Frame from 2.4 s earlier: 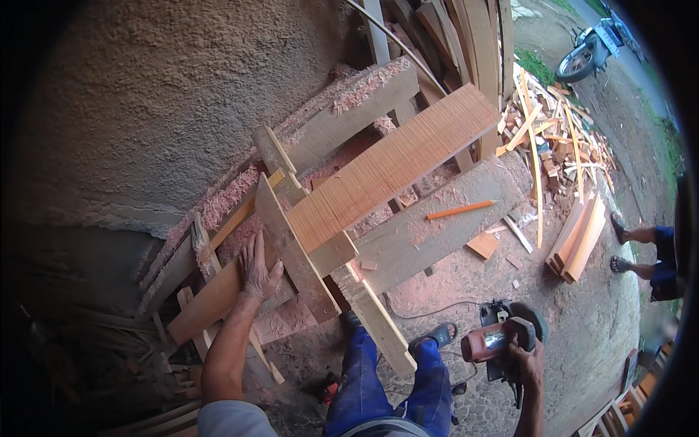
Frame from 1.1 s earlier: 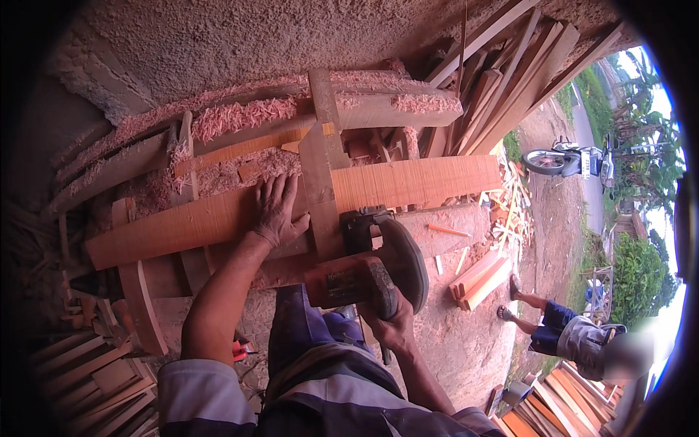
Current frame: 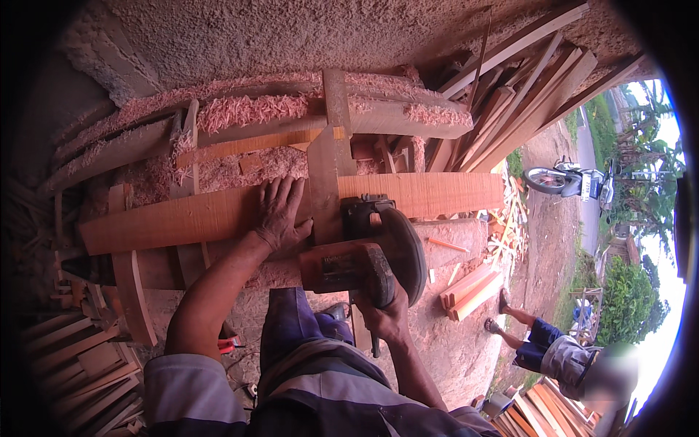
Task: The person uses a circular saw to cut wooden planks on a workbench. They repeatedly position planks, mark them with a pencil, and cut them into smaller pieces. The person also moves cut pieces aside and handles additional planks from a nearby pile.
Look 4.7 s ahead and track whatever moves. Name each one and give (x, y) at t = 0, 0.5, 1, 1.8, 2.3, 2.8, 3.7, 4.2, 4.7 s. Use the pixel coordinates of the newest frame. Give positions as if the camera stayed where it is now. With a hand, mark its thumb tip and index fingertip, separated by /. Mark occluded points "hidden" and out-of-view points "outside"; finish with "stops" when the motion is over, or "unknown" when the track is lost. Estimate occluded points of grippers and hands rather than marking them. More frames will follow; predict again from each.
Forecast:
circular saw: (369, 256) (365, 234) (365, 208) (444, 139) (496, 328) (465, 359) (418, 301) (399, 298) (383, 297)
wide orange wooden plank: (284, 208) (275, 207) (263, 208) (228, 213) (222, 210) (238, 189) (261, 137) hidden hidden
wooden square guide jig: (324, 205) (325, 200) (326, 187) (327, 214) (314, 208) (276, 191) (249, 146) hidden hidden
left hand: (308, 223)/(299, 177) (313, 220)/(299, 179) (303, 225)/(300, 180) (305, 220)/(300, 179) (291, 209)/(288, 168) (269, 193)/(267, 156) (276, 192)/(271, 157) (285, 188)/(277, 151) (295, 196)/(284, 154)
right hand: (355, 297)/(367, 287) (354, 274)/(364, 262) (352, 245)/(359, 231) (440, 184)/(453, 167) (484, 356)/(499, 348) (447, 361)/(470, 352) (387, 300)/(386, 299) (367, 296)/(367, 295) (352, 300)/(356, 296)

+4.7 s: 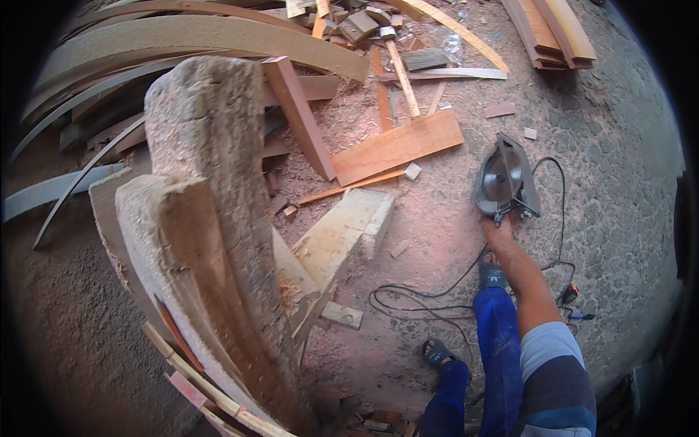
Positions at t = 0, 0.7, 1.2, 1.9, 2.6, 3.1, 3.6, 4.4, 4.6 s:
wide orange wooden plank: hidden (275, 383) (295, 363) (301, 360) stops
wooden square guide jig: hidden (251, 382) (241, 388) (170, 377) (126, 247) (112, 247) (122, 260) stops
orange pencil: (179, 334) (179, 334) (188, 332) (170, 406) (116, 235) (116, 254) (185, 351) (184, 326) (187, 313)
thin wooden measuring stick: (207, 388) (207, 388) (207, 388) (208, 384) (224, 408) (232, 399) (232, 397) (248, 393) (251, 387)
left hand: (227, 402)/(204, 390) (252, 400)/(222, 390) (251, 394)/(219, 385) (223, 387)/(208, 383) (247, 421)/(230, 413) (255, 413)/(239, 403) (254, 410)/(236, 401) stops
right hand: (495, 219)/(493, 208) (335, 343)/(288, 331) (213, 342)/(216, 334) (193, 409)/(201, 405) (128, 242)/(134, 244) (133, 264)/(140, 263) (204, 360)/(205, 342) (211, 335)/(209, 327) (213, 325)/(213, 313)

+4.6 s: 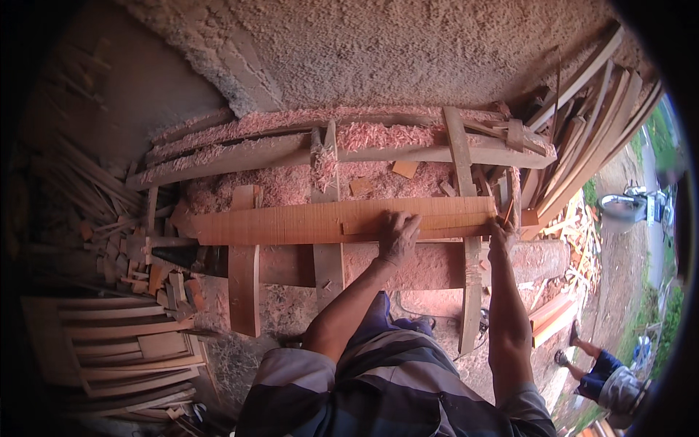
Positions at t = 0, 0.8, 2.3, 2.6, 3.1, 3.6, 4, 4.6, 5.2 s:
wide orange wooden plank: (339, 220) (339, 220) (339, 220) (339, 220) (339, 220) (340, 217) (344, 221) (357, 229) (373, 225)
orange pencil: (508, 214) (506, 212) (353, 197) (351, 197) (433, 177) (505, 247) (480, 252) (437, 239) (479, 238)
thin wooden measuring stick: (421, 223) (424, 222) (410, 227) (414, 226) (394, 239) (250, 295) (240, 284) (258, 276) (258, 276)
left hand: (418, 231)/(420, 217) (417, 229)/(418, 219) (429, 222)/(423, 208) (433, 228)/(425, 212) (420, 232)/(419, 215) (261, 287)/(257, 288) (239, 280)/(235, 281) (280, 254)/(271, 210) (304, 247)/(317, 197)
right hand: (491, 220)/(493, 218) (491, 220)/(492, 218) (351, 220)/(358, 216) (349, 219)/(356, 218) (392, 186)/(390, 184) (474, 234)/(470, 235) (445, 242)/(444, 244) (424, 243)/(417, 254) (463, 232)/(456, 242)

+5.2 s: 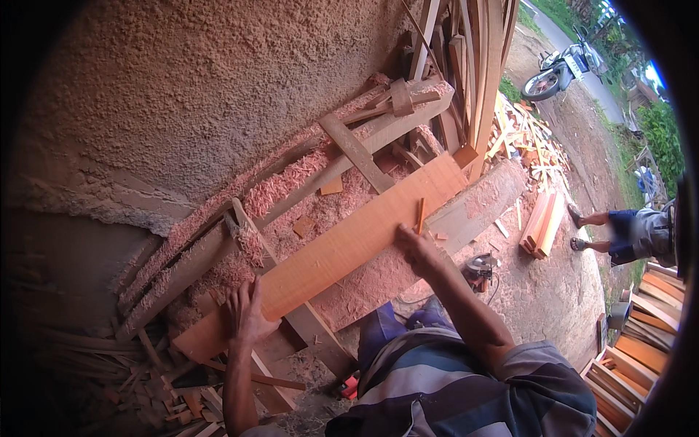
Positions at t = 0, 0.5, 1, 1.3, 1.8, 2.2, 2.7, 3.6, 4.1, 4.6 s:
wide orange wooden plank: (333, 253) (385, 214) (390, 217) (388, 223) (388, 221) (380, 212) (380, 207) stops
wooden square guide jig: (398, 101) (398, 101) (398, 101) (400, 101) (418, 85) (424, 212) (396, 211) (395, 208) stops
orange pencil: (421, 217) (482, 169) (491, 150) (426, 109) (466, 101) (479, 241) (454, 246) (451, 246) (449, 246) (469, 210)
left hand: (277, 320)/(259, 276) (359, 259)/(346, 215) (373, 239)/(350, 212) (358, 227)/(347, 215) (350, 225)/(345, 217) (354, 227)/(342, 214) (389, 248)/(358, 205) (392, 234)/(368, 199) (390, 234)/(366, 199) (396, 232)/(368, 198)
right hand: (402, 222)/(401, 235) (469, 170)/(467, 180) (476, 152)/(474, 153) (412, 110)/(409, 123) (447, 111)/(445, 110) (463, 250)/(456, 246) (441, 255)/(432, 252) (441, 252)/(431, 248) (439, 250)/(429, 245) (460, 200)/(443, 210)

